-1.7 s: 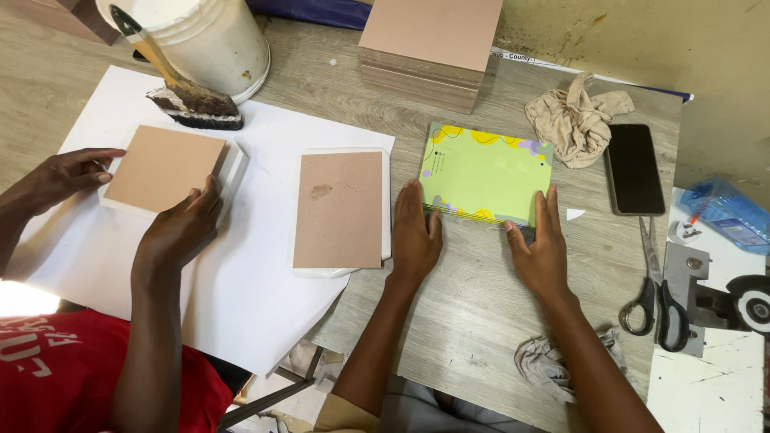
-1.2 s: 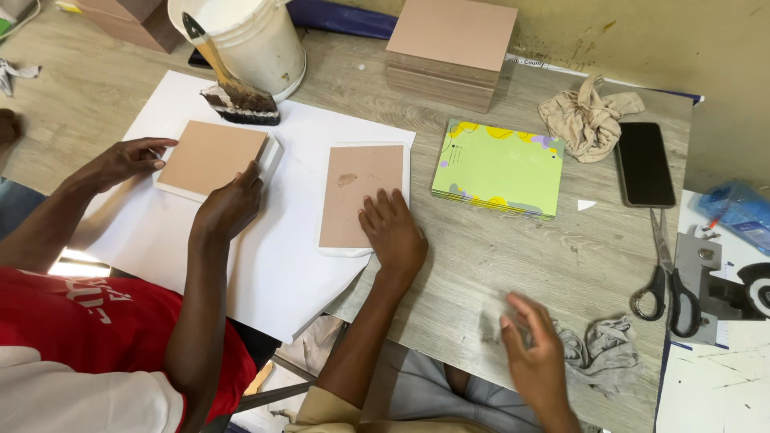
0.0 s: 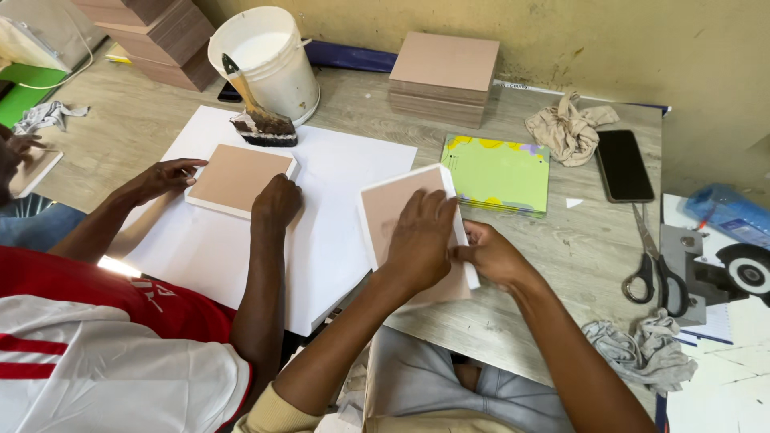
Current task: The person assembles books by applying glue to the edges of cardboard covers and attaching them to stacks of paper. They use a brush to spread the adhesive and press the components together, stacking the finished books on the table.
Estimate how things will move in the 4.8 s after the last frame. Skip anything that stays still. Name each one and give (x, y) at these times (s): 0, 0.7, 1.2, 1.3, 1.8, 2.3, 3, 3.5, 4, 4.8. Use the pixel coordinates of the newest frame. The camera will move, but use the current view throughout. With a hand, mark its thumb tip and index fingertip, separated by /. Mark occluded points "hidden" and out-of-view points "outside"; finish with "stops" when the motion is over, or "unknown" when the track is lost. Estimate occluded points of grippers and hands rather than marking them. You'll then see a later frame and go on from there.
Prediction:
cardboard cover with green patterned paper wrap: (415, 237) (474, 318) (482, 283) (477, 285) (475, 284) (464, 289) (458, 287) (458, 289) (458, 286) (464, 290)
crumpled grey rag: (641, 352) (641, 352) (641, 352) (641, 352) (641, 352) (643, 331) (534, 234) (540, 246) (516, 223) (610, 301)
left hand: (439, 249)/(453, 202) (444, 274)/(448, 262) (459, 244)/(459, 232) (466, 260)/(471, 238) (477, 265)/(488, 248) (472, 287)/(492, 274) (474, 284)/(483, 265) (472, 273)/(468, 241) (468, 269)/(463, 254) (440, 278)/(443, 288)
right hand: (449, 255)/(436, 232) (516, 306)/(505, 285) (523, 274)/(524, 252) (518, 282)/(522, 258) (501, 283)/(505, 259) (599, 345)/(601, 328) (494, 271)/(494, 280) (499, 288)/(496, 283) (464, 245)/(462, 247) (577, 345)/(580, 325)

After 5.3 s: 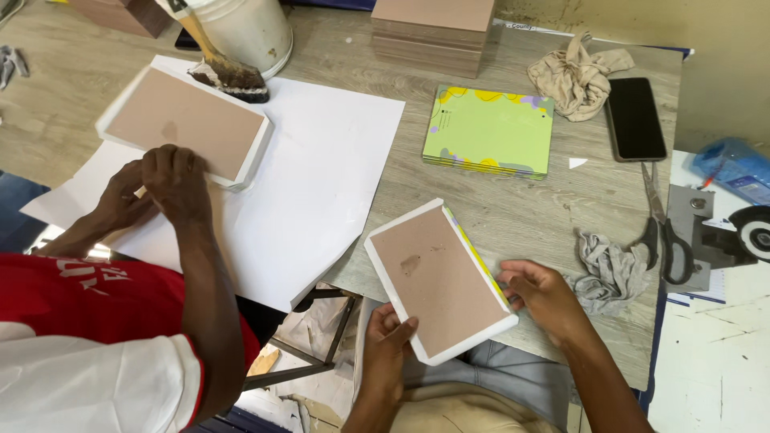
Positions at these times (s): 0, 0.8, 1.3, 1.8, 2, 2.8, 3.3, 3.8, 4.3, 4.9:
cardboard cover with green patterned paper wrap: (438, 280) (470, 278) (468, 298) (465, 262) (456, 266) (457, 276) stops
crumpled grey rag: (610, 273) (610, 273) (610, 273) (610, 273) (610, 273) (552, 199) (553, 206) (544, 199) (547, 199) (563, 207)
left hand: (413, 321)/(399, 306) (409, 287)/(423, 280) (415, 260)/(431, 240) (427, 224)/(437, 200) (489, 260)/(498, 231) (478, 266)/(488, 251) (477, 260)/(480, 231) (477, 261)/(466, 233) (473, 257)/(450, 225) (451, 247)/(442, 240)
right hand: (509, 277)/(497, 268) (520, 279)/(535, 250) (493, 282)/(501, 253) (485, 250)/(504, 232) (489, 260)/(503, 242) (515, 259)/(509, 256) (526, 263)/(518, 271) (495, 248)/(482, 245) (497, 247)/(487, 251) (508, 256)/(508, 266)

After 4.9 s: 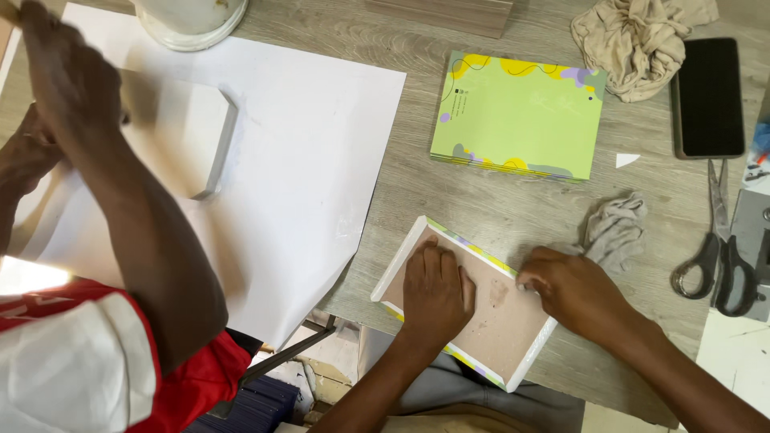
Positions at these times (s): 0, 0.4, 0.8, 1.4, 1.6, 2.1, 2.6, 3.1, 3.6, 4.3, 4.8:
cardboard cover with green patterned paper wrap: (469, 303) (467, 302) (469, 306) (496, 341) (530, 399) outside outside outside (539, 431) (446, 428) (453, 390)
crumpled grey rag: (611, 236) (541, 207) (680, 271) stops
left hand: (463, 269)/(452, 259) (453, 272)/(450, 256) (443, 276)/(450, 270) (422, 271)/(402, 227) (460, 315)/(469, 303) (507, 350)/(512, 346) (533, 355)/(529, 370) outside/(518, 379) (504, 397)/(487, 414) (515, 356)/(498, 364) (487, 304)/(466, 330)
right hand: (531, 280)/(531, 294) (456, 236)/(459, 244) (543, 274)/(543, 259) (453, 263)/(432, 257) (492, 321)/(472, 328) (522, 348)/(519, 360) (536, 366)/(541, 378) (635, 348)/(615, 349) (600, 397)/(624, 336) (536, 370)/(525, 353) (547, 312)/(525, 280)

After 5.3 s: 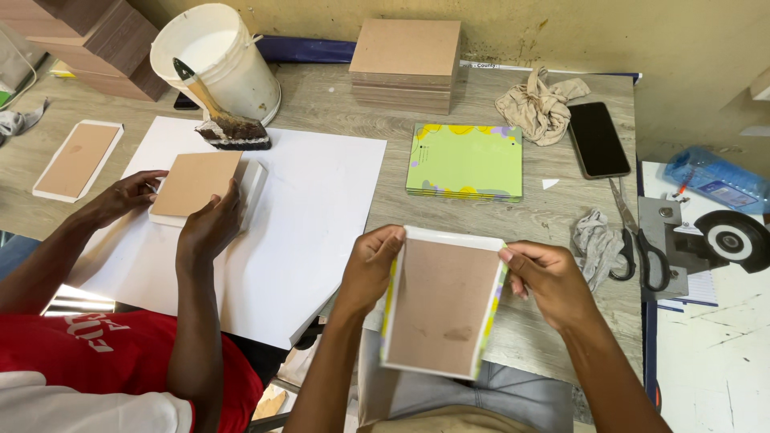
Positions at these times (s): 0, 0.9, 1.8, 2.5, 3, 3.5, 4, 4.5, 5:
cardboard cover with green patterned paper wrap: (442, 303) (458, 291) (423, 304) (422, 306) (421, 304) (418, 300) (416, 302) (415, 306) (459, 337)
crumpled grey rag: (597, 249) (597, 249) (557, 234) (483, 204) (485, 211) (569, 271) (578, 276) stops
left hand: (395, 232)/(404, 251) (459, 249)/(455, 221) (448, 279)/(462, 271) (447, 281)/(453, 275) (445, 275)/(452, 271) (430, 276)/(437, 251) (383, 267)/(390, 253) (376, 347)/(375, 343) (391, 311)/(395, 318)
right hand: (507, 253)/(495, 251) (465, 245)/(471, 224) (499, 264)/(495, 254) (441, 237)/(446, 239) (440, 241)/(447, 246) (527, 312)/(536, 314) (479, 293)/(490, 265) (406, 318)/(402, 295) (407, 314)/(407, 317)

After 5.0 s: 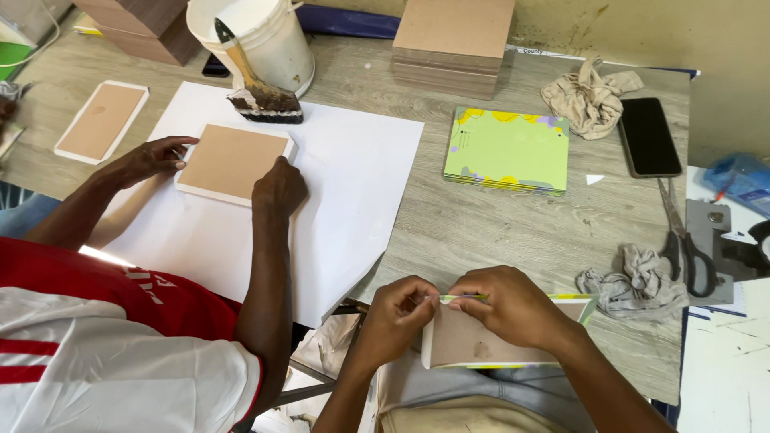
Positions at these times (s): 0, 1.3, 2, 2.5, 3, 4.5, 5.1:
cardboard cover with green patterned paper wrap: (505, 331) (536, 375) (516, 367) (566, 373) (519, 352) (498, 348) (489, 311)
left hand: (434, 299)/(439, 306) (492, 301)/(500, 328) (506, 317)/(475, 334) (552, 326)/(553, 337) (553, 315)/(557, 311) (445, 275)/(433, 306) (476, 263)/(478, 236)
right hand: (450, 303)/(448, 306) (507, 318)/(506, 332) (526, 312)/(510, 292) (548, 318)/(561, 334) (585, 312)/(585, 322) (554, 299)/(538, 313) (543, 258)/(536, 251)

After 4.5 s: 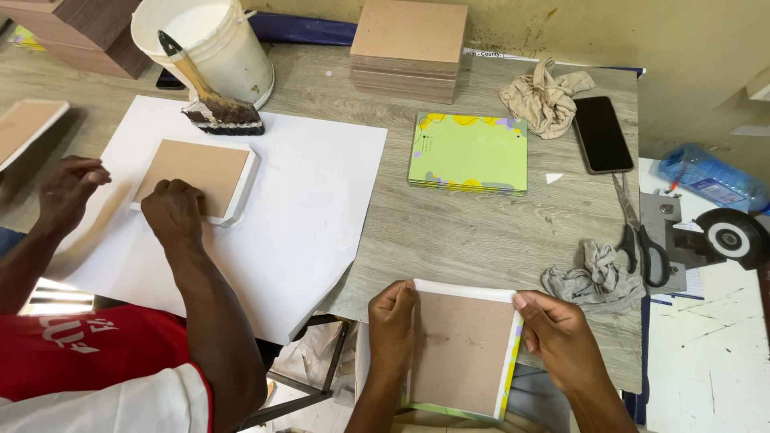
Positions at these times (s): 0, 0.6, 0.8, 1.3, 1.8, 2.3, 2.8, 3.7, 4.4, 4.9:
cardboard cover with green patterned paper wrap: (464, 352) (458, 313) (464, 284) (469, 284) (435, 319) (435, 320) (437, 321) (435, 319) (441, 318) (453, 321)
crumpled grey rag: (594, 278) (594, 278) (594, 278) (594, 278) (602, 272) (520, 229) (504, 224) (545, 266) (612, 287) (612, 287)
left hand: (409, 282)/(398, 314) (443, 266)/(444, 240) (446, 240)/(443, 216) (471, 240)/(475, 221) (444, 283)/(469, 272) (447, 279)/(456, 281) (446, 280)/(457, 281) (435, 288)/(454, 278) (365, 334)/(371, 337) (380, 296)/(378, 323)
right hand: (516, 299)/(503, 314) (509, 258)/(502, 251) (490, 239)/(500, 225) (475, 254)/(489, 230) (535, 301)/(551, 270) (478, 276)/(476, 282) (444, 243)/(449, 248) (515, 314)/(516, 326) (546, 301)/(550, 287) (512, 294)/(515, 280)

